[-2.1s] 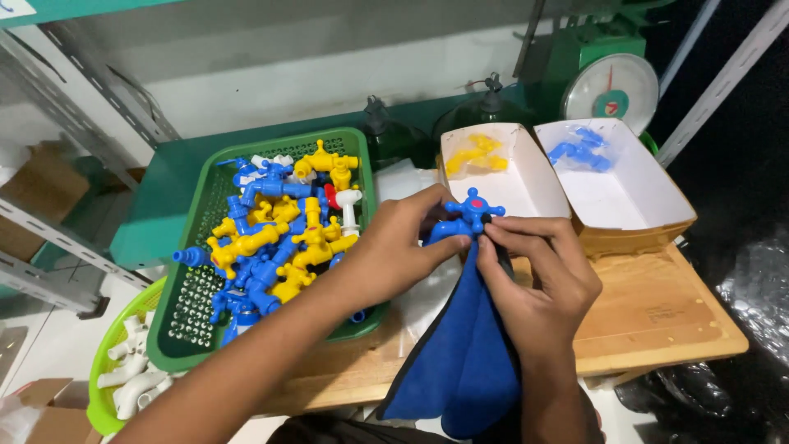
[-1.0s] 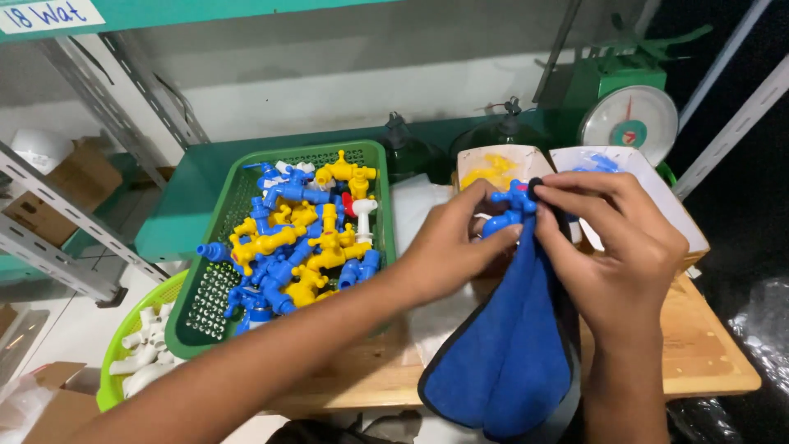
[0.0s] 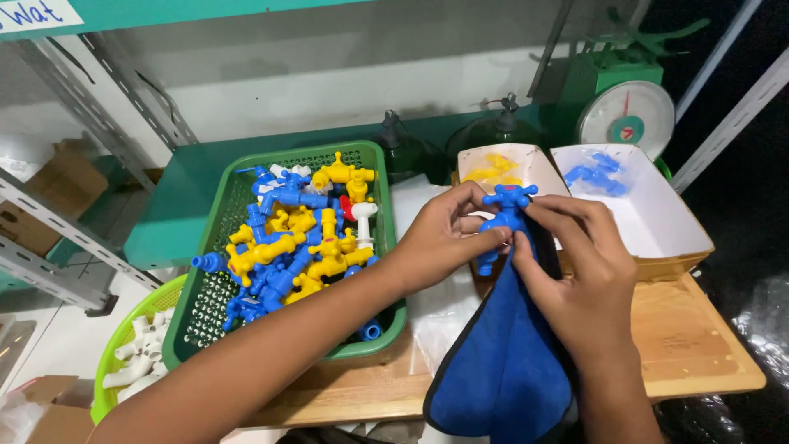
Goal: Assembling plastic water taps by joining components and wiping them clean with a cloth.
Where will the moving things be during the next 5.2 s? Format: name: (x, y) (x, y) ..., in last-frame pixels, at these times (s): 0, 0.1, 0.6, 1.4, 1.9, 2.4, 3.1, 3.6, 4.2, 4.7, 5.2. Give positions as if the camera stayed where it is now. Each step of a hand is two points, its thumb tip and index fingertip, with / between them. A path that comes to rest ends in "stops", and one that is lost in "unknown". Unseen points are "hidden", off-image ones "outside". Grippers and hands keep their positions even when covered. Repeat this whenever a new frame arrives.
left hand: (506, 231)/(482, 217) (507, 233)/(489, 221) (517, 240)/(498, 199) (528, 237)/(528, 202) (526, 231)/(529, 209) (524, 229)/(524, 208) (519, 222)/(522, 202) (526, 232)/(525, 205) (521, 223)/(517, 210) (522, 224)/(508, 225) (510, 219)/(521, 192)
right hand: (522, 227)/(527, 208) (529, 231)/(528, 214) (570, 223)/(570, 211) (555, 238)/(546, 226) (550, 243)/(541, 228) (557, 237)/(545, 218) (554, 243)/(552, 219) (552, 248)/(572, 223) (541, 245)/(529, 231) (562, 240)/(547, 232) (544, 236)/(535, 214)

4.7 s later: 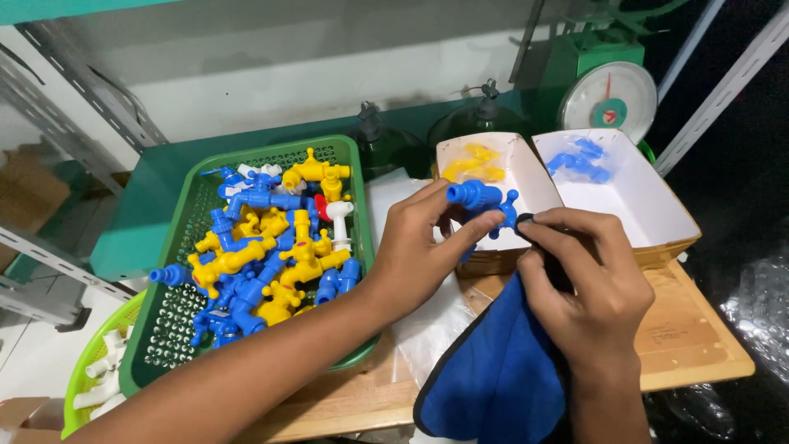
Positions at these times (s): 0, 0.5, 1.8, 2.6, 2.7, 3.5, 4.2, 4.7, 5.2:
blue plastic water tap: (482, 201) (479, 198) (477, 185) (482, 190) (486, 196) (492, 203) (500, 212) (506, 221) (498, 215)
left hand: (498, 218)/(484, 218) (487, 212)/(498, 182) (472, 204)/(476, 186) (477, 205)/(488, 184) (475, 207)/(495, 189) (504, 231)/(505, 190) (507, 242)/(517, 206) (513, 265)/(519, 203) (507, 260)/(512, 200)
right hand: (541, 232)/(525, 224) (523, 229)/(512, 205) (522, 239)/(500, 216) (523, 232)/(511, 214) (521, 231)/(516, 214) (536, 220)/(543, 219) (535, 225)/(540, 221) (555, 230)/(531, 229) (547, 234)/(528, 228)

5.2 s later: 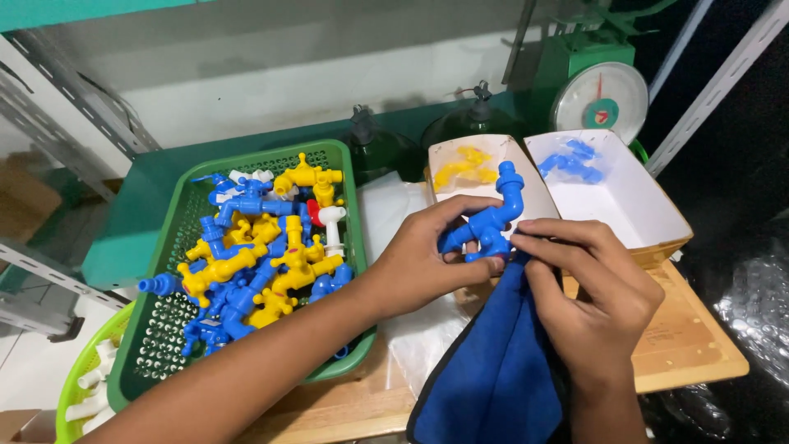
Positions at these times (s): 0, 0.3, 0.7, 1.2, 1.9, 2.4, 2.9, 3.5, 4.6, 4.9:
blue plastic water tap: (488, 221) (484, 212) (489, 209) (478, 197) (491, 216) (486, 207) (477, 204) (479, 206) (477, 205) (472, 201)
left hand: (498, 267)/(503, 205) (495, 254)/(494, 197) (504, 258)/(493, 193) (495, 248)/(491, 191) (498, 257)/(501, 203) (487, 247)/(492, 197) (484, 243)/(483, 194) (488, 249)/(496, 191) (501, 250)/(481, 198) (489, 231)/(481, 195)
right hand: (537, 241)/(517, 235) (533, 234)/(520, 223) (531, 229)/(533, 221) (522, 238)/(547, 244) (510, 242)/(532, 250) (518, 232)/(534, 247) (523, 233)/(537, 246) (531, 243)/(552, 234) (509, 249)/(516, 251) (520, 233)/(540, 240)

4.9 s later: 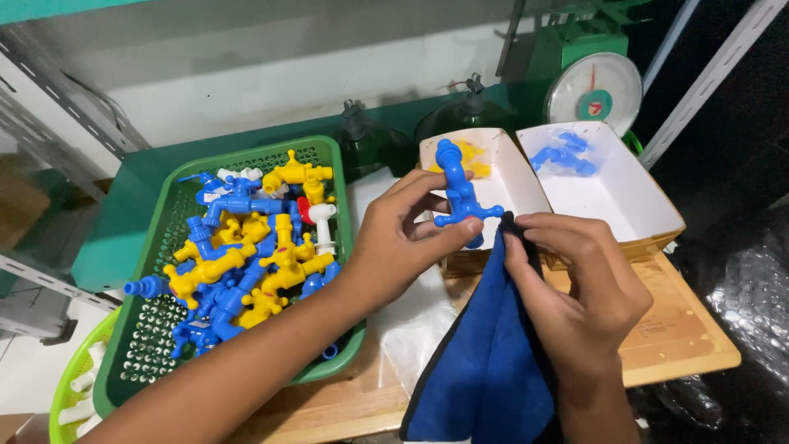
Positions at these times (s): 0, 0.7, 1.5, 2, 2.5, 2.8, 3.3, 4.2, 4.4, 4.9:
blue plastic water tap: (460, 195) (479, 194) (499, 209) (492, 200) (491, 216) (492, 213) (489, 212) (474, 223) (476, 223) (482, 219)
left hand: (477, 225)/(469, 189) (474, 242)/(450, 165) (484, 245)/(499, 194) (471, 228)/(492, 184) (479, 234)/(496, 192) (477, 229)/(496, 190) (477, 229)/(495, 193) (472, 222)/(479, 180) (474, 223)/(483, 181) (474, 228)/(491, 177)
right hand: (507, 227)/(527, 234) (495, 244)/(498, 236) (506, 231)/(509, 232) (494, 235)/(506, 223) (515, 226)/(513, 209) (514, 227)/(509, 218) (510, 230)/(505, 222) (495, 240)/(487, 226) (499, 236)/(494, 225) (502, 229)/(500, 216)

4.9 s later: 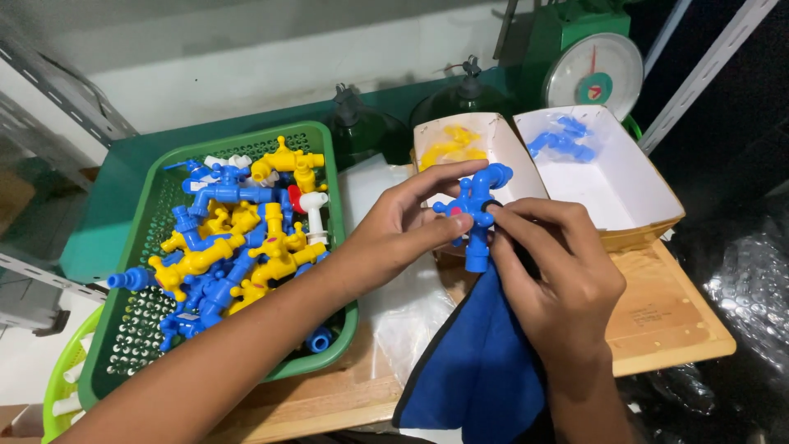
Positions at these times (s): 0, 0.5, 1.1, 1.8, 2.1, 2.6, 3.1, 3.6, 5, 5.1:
left hand: (468, 219)/(486, 165) (467, 217)/(483, 157) (465, 215)/(484, 157) (462, 211)/(482, 176) (463, 212)/(480, 180) (463, 216)/(478, 181) (461, 208)/(479, 177) (459, 207)/(483, 174) (472, 219)/(488, 184) (470, 216)/(479, 180)
right hand: (497, 220)/(495, 206) (495, 232)/(487, 227) (497, 218)/(492, 196) (504, 213)/(507, 199) (491, 217)/(493, 214) (493, 225)/(490, 224) (492, 220)/(497, 218) (504, 212)/(505, 207) (479, 232)/(478, 220) (472, 235)/(471, 225)

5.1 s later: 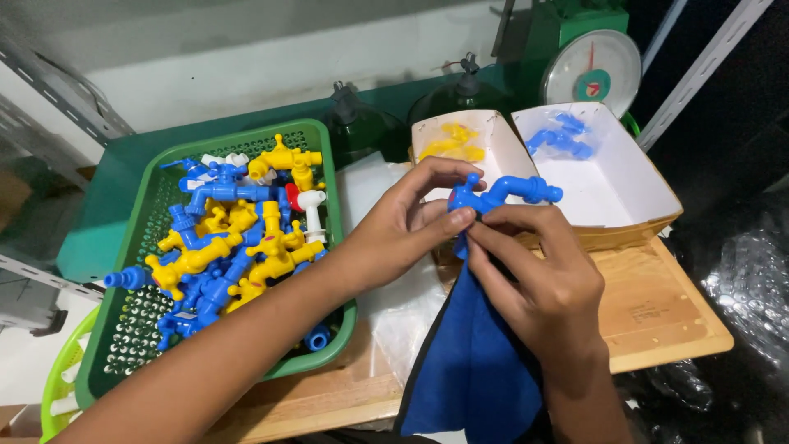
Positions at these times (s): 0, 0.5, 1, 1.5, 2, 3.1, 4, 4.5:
left hand: (469, 213)/(477, 177) (474, 236)/(478, 183) (446, 188)/(467, 164) (460, 204)/(474, 167) (461, 209)/(471, 170) (454, 201)/(463, 170) stops
right hand: (471, 232)/(469, 222) (485, 225)/(482, 206) (489, 216)/(495, 211) (509, 201)/(513, 198) (505, 208)/(507, 205) (516, 211)/(513, 211) (496, 222)/(492, 223) (520, 211)/(515, 208)

